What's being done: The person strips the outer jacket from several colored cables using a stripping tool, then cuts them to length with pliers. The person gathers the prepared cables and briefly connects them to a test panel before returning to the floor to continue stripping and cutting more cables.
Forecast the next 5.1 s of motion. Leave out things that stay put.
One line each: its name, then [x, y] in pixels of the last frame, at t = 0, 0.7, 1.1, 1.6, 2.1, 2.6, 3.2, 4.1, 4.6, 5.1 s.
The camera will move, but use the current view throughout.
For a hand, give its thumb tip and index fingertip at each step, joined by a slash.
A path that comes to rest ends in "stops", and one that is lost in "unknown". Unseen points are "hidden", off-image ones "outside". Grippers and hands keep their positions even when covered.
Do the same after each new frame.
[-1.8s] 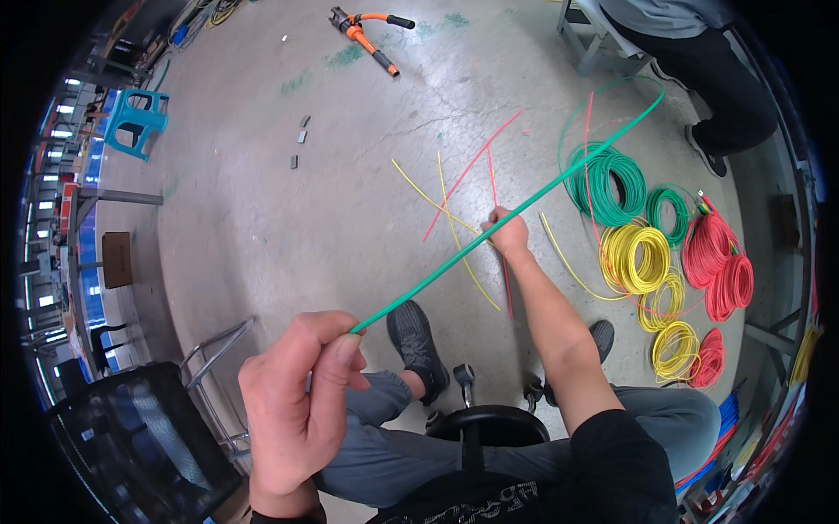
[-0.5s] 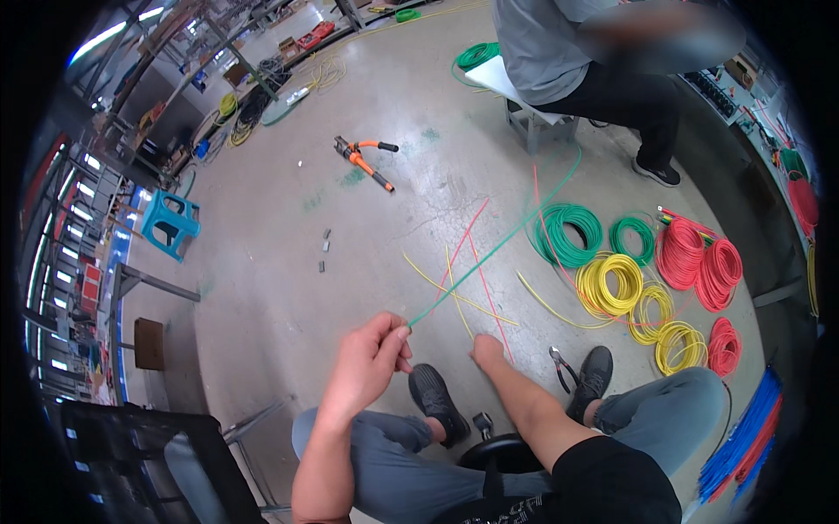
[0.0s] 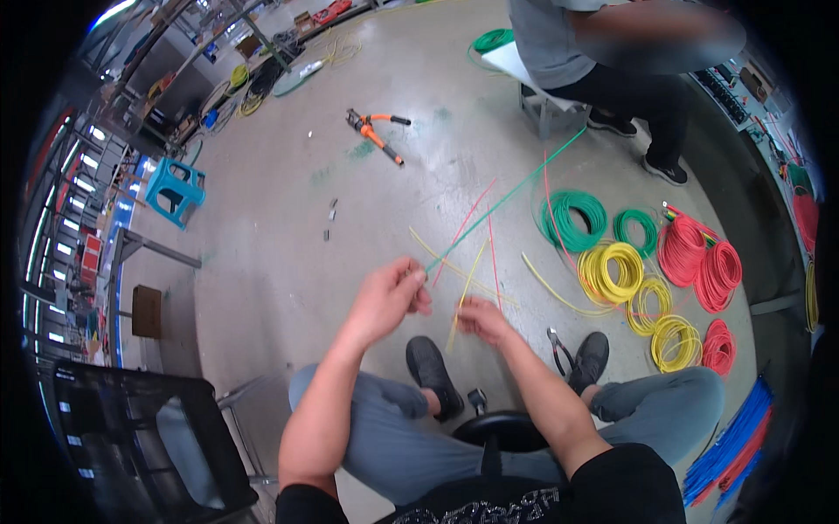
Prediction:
black cutting pliers: [560, 351] [560, 351] [560, 351] [560, 351] [560, 351] [560, 351] [560, 351] [501, 274] [490, 260] [487, 262]
green cable piece: [485, 216] [523, 274] [521, 271] [522, 279] [502, 283] [447, 281] [480, 228] [471, 241] [470, 249] [469, 248]
yellow cable piece: [464, 293] [530, 285] [531, 285] [530, 284] [510, 294] [451, 290] [478, 238] [465, 253] [455, 266] [454, 265]
left hand: [425, 270]/[428, 281] [486, 303]/[489, 312] [483, 310]/[488, 314] [477, 315]/[482, 319] [434, 340]/[435, 346] [455, 257]/[447, 242] [466, 239]/[469, 243] [471, 247]/[476, 248] [468, 253]/[476, 253] [468, 254]/[477, 255]
right hand: [461, 308]/[458, 306] [522, 284]/[516, 282] [520, 285]/[513, 282] [510, 290]/[504, 286] [542, 242]/[530, 248] [477, 251]/[468, 260] [520, 331]/[538, 323] [496, 268]/[490, 262] [493, 266]/[488, 245] [489, 266]/[487, 247]

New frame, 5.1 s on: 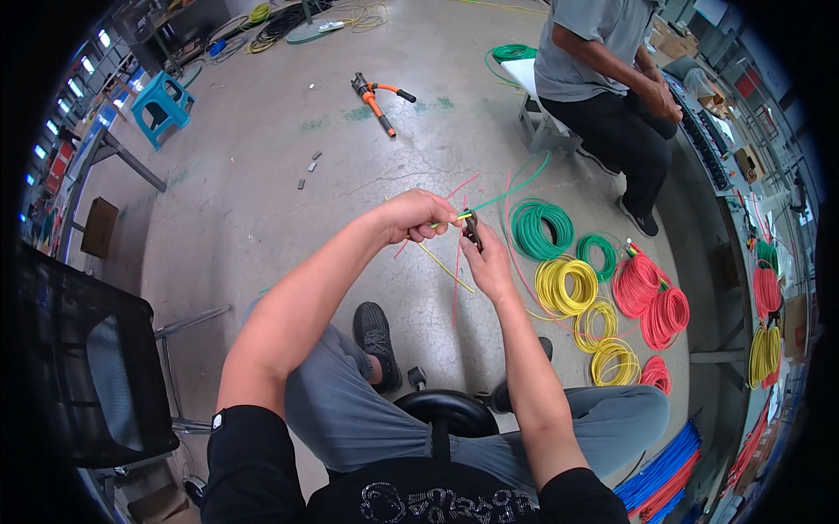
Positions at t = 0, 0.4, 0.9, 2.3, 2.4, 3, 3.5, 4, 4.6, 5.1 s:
black cutting pliers: [472, 231] [476, 249] [482, 288] [493, 346] stops
green cable piece: [455, 216] [459, 241] [459, 242] [413, 263] [412, 278] [435, 257] [461, 270] [449, 224] [451, 231] [459, 230]
green cable piece: hidden hidden hidden [528, 177] [517, 184] [483, 244] [474, 256] [456, 232] [456, 230] [464, 228]
yellow cable piece: [446, 221] [455, 244] [457, 245] [457, 277] stops
left hand: [453, 222]/[460, 225] [459, 244]/[466, 247] [457, 244]/[456, 248] [438, 220]/[441, 229] [434, 245]/[437, 255] [445, 256]/[439, 269] [476, 263]/[473, 275] [446, 242]/[455, 248] [448, 239]/[460, 242] [454, 240]/[464, 242]
right hand: [465, 241]/[467, 223] [457, 254]/[462, 256] [472, 299]/[479, 302] [551, 151]/[542, 161] [529, 158]/[530, 166] [492, 217]/[487, 234] [476, 240]/[470, 252] [431, 297]/[427, 299] [407, 310]/[415, 304] [415, 304]/[423, 300]

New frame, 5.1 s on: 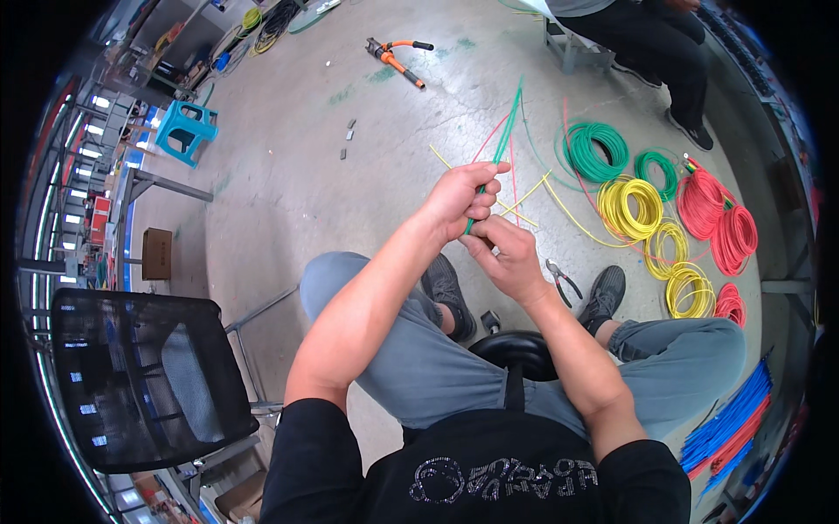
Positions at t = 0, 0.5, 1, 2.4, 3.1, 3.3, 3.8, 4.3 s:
black cutting pliers: [562, 282] hidden hidden [558, 265] [512, 184] [505, 180] [506, 176] [505, 172]
green cable piece: [497, 157] [500, 180] [469, 218] [465, 163] [448, 180] [446, 182] [441, 187] [439, 188]
green cable piece: [501, 155] [505, 177] [475, 216] [471, 160] [453, 178] [451, 180] [447, 185] [443, 187]
left hand: [494, 169]/[507, 170] [483, 223]/[493, 227] [441, 272]/[454, 276] [459, 165]/[463, 176] [447, 180]/[451, 190] [444, 182]/[448, 193] [440, 188]/[443, 198] [437, 191]/[440, 201]
right hand: [465, 242]/[473, 236] [513, 168]/[502, 181] [512, 137]/[507, 144] [549, 276]/[554, 275] [493, 205]/[485, 190] [488, 200]/[477, 181] [483, 201]/[474, 182] [484, 200]/[471, 185]

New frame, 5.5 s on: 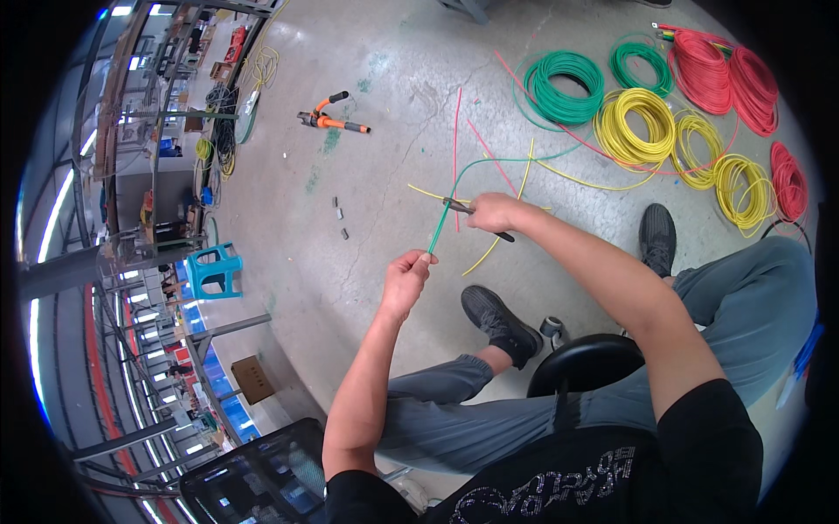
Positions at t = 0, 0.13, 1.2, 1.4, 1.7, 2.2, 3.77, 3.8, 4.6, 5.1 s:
black cutting pliers: [472, 214] [474, 217] [511, 218] [494, 227] [510, 205] [540, 181] [519, 177] [516, 177] [545, 190] [539, 189]
green cable piece: [430, 249] [432, 248] [440, 222] [460, 222] [486, 195] [526, 170] hidden hidden hidden hidden
green cable piece: [434, 244] [435, 244] [446, 218] [464, 219] [486, 191] [527, 163] hidden hidden hidden hidden
yellow cable piece: [435, 196] [435, 196] [435, 196] [435, 196] [435, 196] [477, 203] hidden hidden hidden hidden
bundle of red, yellow and green cables: hidden hidden hidden hidden hidden hidden [506, 169] [504, 169] [452, 199] [464, 194]
left hand: [428, 254]/[436, 262] [430, 253]/[438, 261] [402, 167]/[414, 161] [410, 150]/[421, 144] [435, 166]/[439, 173] [472, 201]/[454, 210] [502, 180]/[511, 186] [499, 181]/[509, 187] [470, 182]/[486, 179] [485, 186]/[498, 190]
right hand: [470, 225]/[476, 220] [468, 228]/[475, 229] [489, 230]/[492, 231] [475, 252]/[479, 245] [511, 229]/[522, 229] [542, 196]/[553, 192] [514, 191]/[521, 191] [512, 193]/[519, 193] [536, 204]/[536, 189] [519, 215]/[519, 185]

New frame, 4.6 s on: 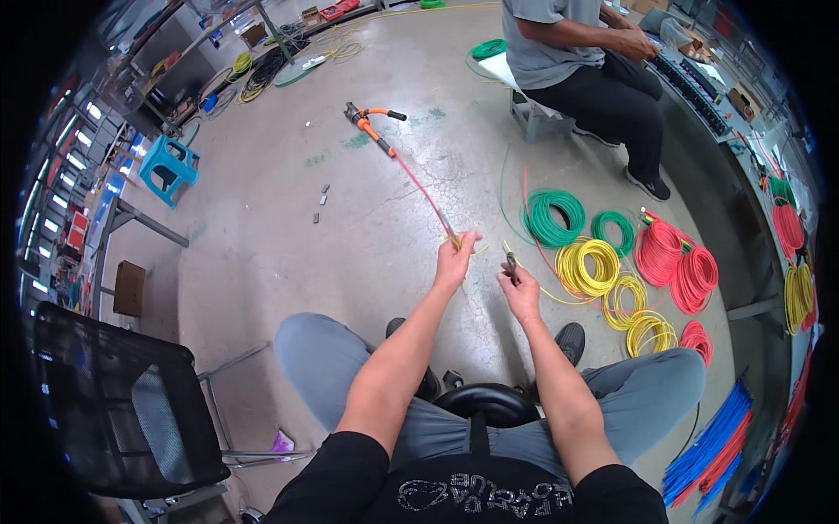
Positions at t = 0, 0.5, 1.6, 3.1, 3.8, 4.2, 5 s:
black cutting pliers: [511, 269] [515, 261] [482, 245] [628, 229] [588, 276] [604, 273] [630, 265]
bundle of red, yellow and green cables: [451, 236] [458, 239] [475, 252] [555, 236] [568, 274] [584, 272] [591, 268]
left hand: [473, 231]/[480, 237] [478, 241]/[481, 251] [484, 269]/[486, 267] [523, 259]/[509, 258] [530, 308]/[514, 326] [524, 309]/[511, 322] [516, 302]/[493, 311]
right hand: [500, 274]/[505, 265] [493, 270]/[501, 253] [464, 271]/[468, 246] [628, 190]/[618, 204] [573, 266]/[560, 274] [597, 255]/[581, 265] [627, 245]/[617, 253]

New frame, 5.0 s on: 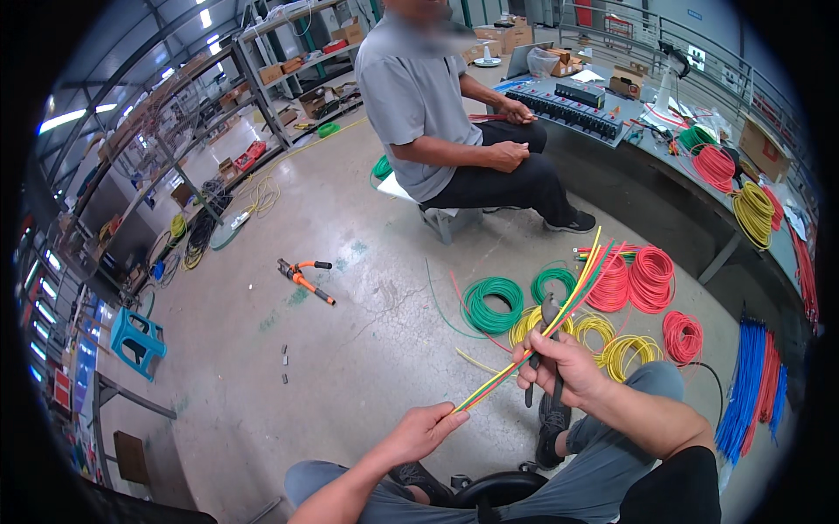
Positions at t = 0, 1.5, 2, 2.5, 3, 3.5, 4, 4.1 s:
black cutting pliers: [549, 347] [527, 370] [550, 339] [584, 312] [602, 300] [607, 301] [561, 343] [540, 360]
bundle of red, yellow and green cables: [518, 363] [502, 351] [511, 360] [523, 350] [528, 344] [529, 347] [521, 357] [517, 364]
right hand: [539, 332]/[533, 343] [506, 376]/[491, 376] [532, 335]/[509, 334] [572, 295]/[547, 295] [597, 275]/[570, 273] [604, 273]/[579, 272] [544, 341]/[521, 340] [524, 359]/[500, 358]

